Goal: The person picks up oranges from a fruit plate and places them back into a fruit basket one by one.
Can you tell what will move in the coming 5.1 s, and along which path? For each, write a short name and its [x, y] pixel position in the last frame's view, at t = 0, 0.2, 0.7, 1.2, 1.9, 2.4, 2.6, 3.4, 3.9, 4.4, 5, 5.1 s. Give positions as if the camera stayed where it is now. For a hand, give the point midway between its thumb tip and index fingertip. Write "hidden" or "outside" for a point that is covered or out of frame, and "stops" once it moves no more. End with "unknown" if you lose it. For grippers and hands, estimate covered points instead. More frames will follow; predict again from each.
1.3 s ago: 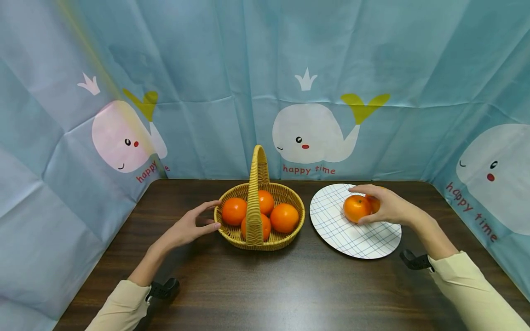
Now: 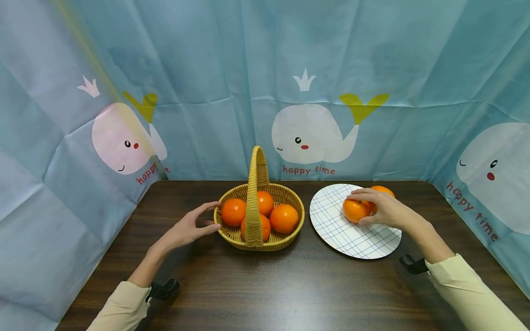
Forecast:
orange: [357, 209] [356, 207] [352, 203] [336, 196] [308, 196] [299, 197] [295, 197] [277, 199] [266, 204] stops
right hand: [351, 213] [351, 210] [351, 204] [334, 197] [308, 196] [298, 197] [295, 197] [276, 198] [289, 196] [333, 190] [373, 186] [378, 185]

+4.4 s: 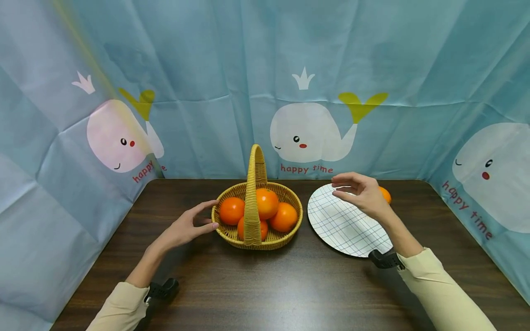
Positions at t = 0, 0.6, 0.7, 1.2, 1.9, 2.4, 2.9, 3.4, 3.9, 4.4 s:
orange: [377, 199] [377, 199] [377, 199] [377, 199] [374, 197] [363, 189] [340, 182] [317, 178] [296, 180] [288, 183]
right hand: [331, 188] [371, 185] [375, 185] [380, 189] [371, 194] [360, 185] [337, 179] [315, 175] [293, 177] [285, 181]

